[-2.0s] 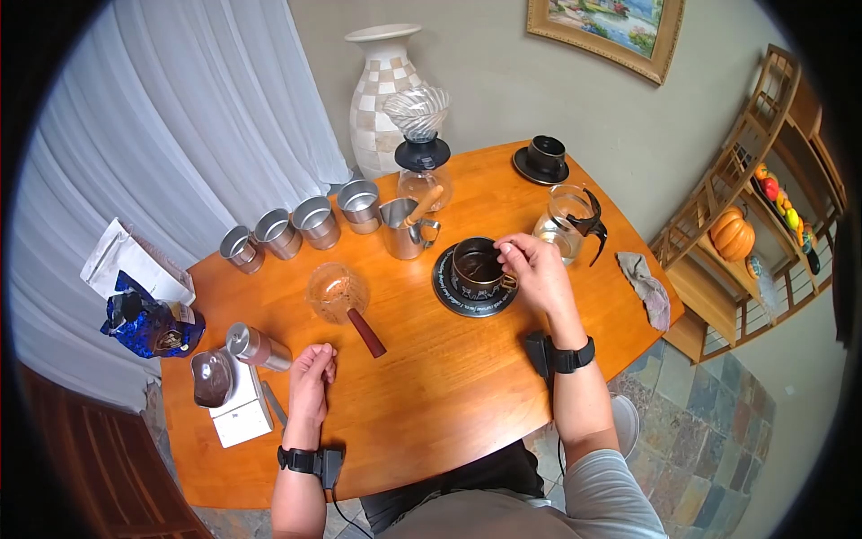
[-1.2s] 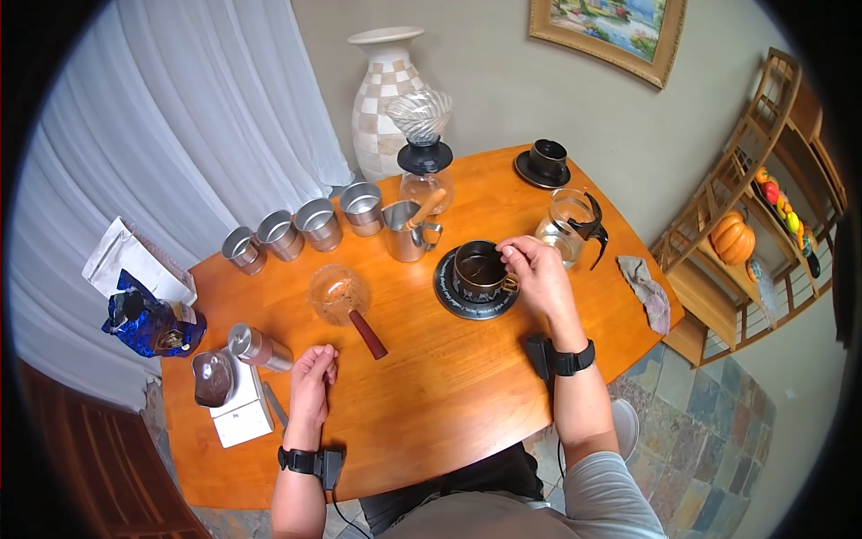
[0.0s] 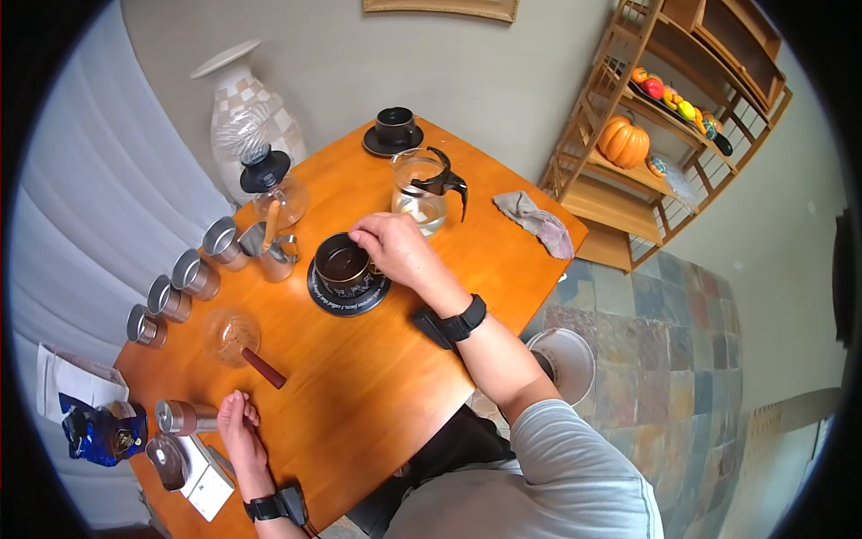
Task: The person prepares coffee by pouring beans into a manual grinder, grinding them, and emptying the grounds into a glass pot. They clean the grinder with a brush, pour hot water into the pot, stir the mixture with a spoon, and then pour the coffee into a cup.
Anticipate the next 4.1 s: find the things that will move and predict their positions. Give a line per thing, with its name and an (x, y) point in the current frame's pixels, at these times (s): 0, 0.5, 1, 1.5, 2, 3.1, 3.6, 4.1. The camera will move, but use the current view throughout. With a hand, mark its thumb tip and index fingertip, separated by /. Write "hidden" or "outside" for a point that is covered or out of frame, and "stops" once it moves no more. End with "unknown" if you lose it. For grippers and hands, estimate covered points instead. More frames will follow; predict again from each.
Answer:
small black spoon: (350, 244) (352, 242) (342, 256) (335, 255) (348, 248) (339, 258) (346, 249) (336, 256)
right hand: (356, 234)/(358, 230) (356, 231)/(359, 228) (348, 244)/(349, 243) (348, 245)/(346, 242) (354, 234)/(357, 232) (346, 247)/(345, 246) (351, 237)/(353, 236) (345, 249)/(345, 248)

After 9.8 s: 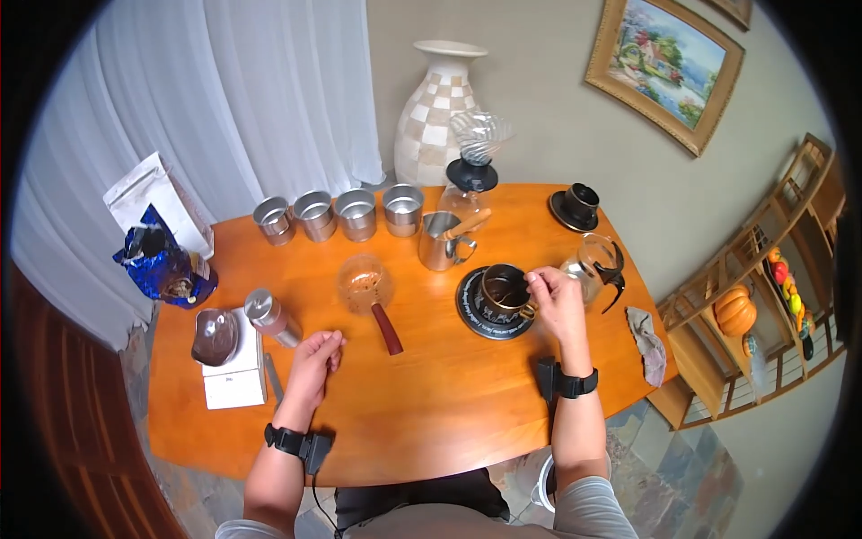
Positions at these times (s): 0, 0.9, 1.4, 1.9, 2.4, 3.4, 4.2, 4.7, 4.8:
left hand: (338, 333)/(344, 346) (340, 334)/(344, 346) (342, 335)/(347, 347) (342, 335)/(347, 348) (345, 336)/(349, 347) (345, 335)/(348, 346) (306, 339)/(320, 337) (237, 458)/(296, 391) (242, 463)/(298, 397)

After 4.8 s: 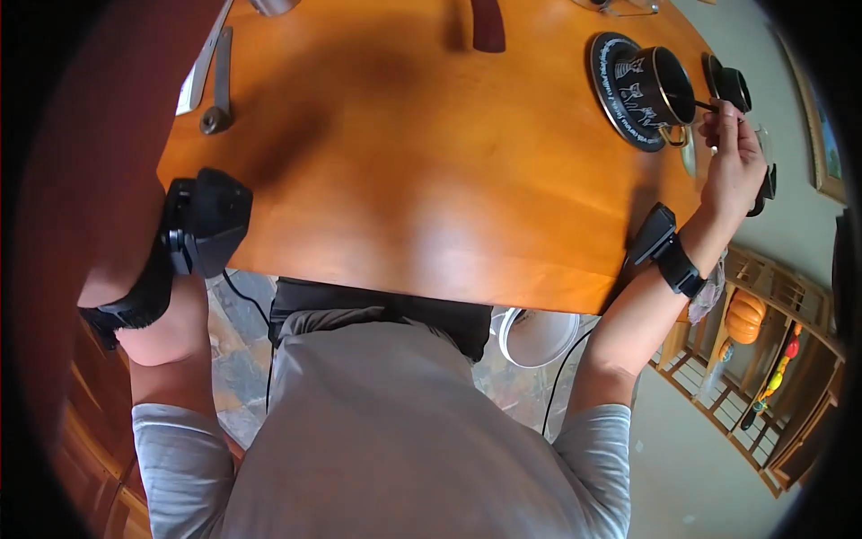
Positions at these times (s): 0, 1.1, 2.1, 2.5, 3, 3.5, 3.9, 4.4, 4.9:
small black spoon: (695, 102) (696, 108) (691, 106) (696, 107) (700, 108) (719, 122) hidden hidden hidden
right hand: (725, 105)/(712, 99) (728, 110)/(712, 107) (727, 110)/(711, 107) (728, 110)/(711, 110) (726, 109)/(711, 109) (737, 119)/(727, 121) (738, 125)/(728, 129) (706, 93)/(696, 89) unknown

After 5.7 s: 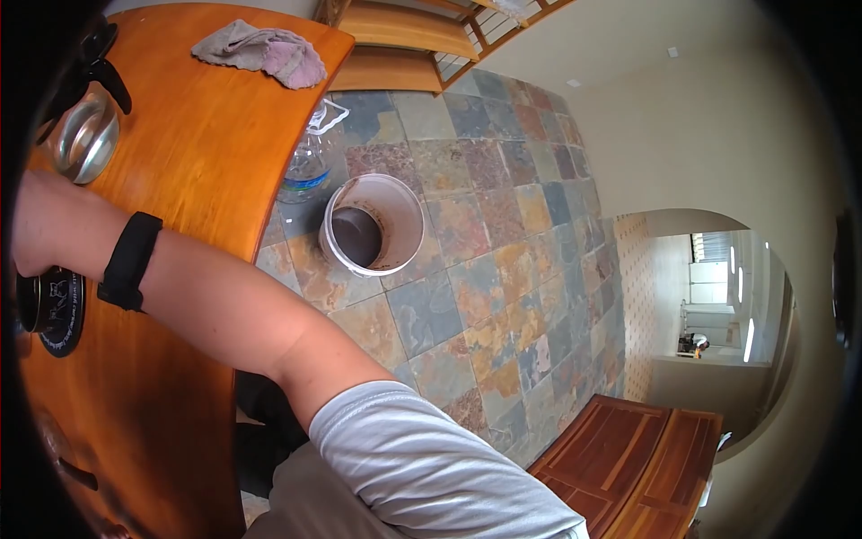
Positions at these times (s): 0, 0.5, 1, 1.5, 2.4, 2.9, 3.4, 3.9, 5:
small black spoon: hidden hidden hidden hidden (35, 244) hidden (29, 258) stops

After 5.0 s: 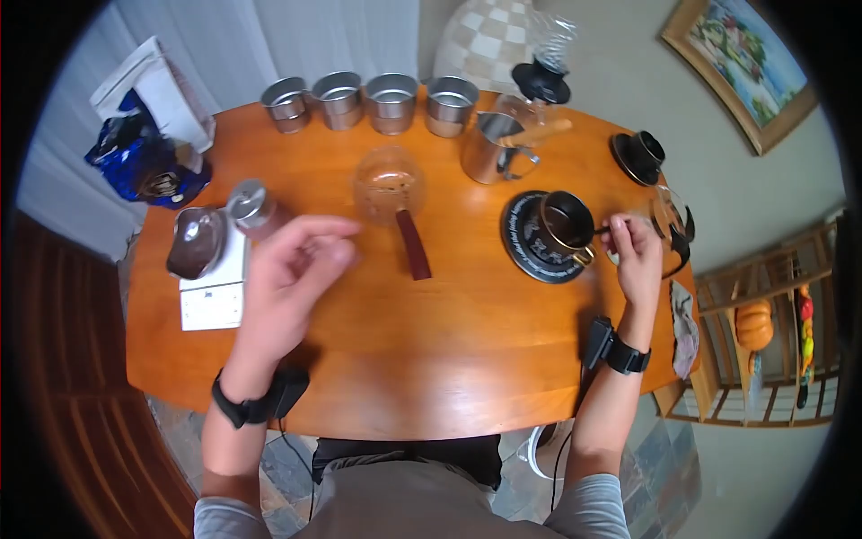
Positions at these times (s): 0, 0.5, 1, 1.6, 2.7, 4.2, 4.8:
left hand: (342, 250)/(350, 229) (351, 234)/(360, 233) (352, 241)/(365, 246) (359, 245)/(368, 251) (361, 250)/(371, 254) (365, 250)/(375, 260) (369, 250)/(376, 258)

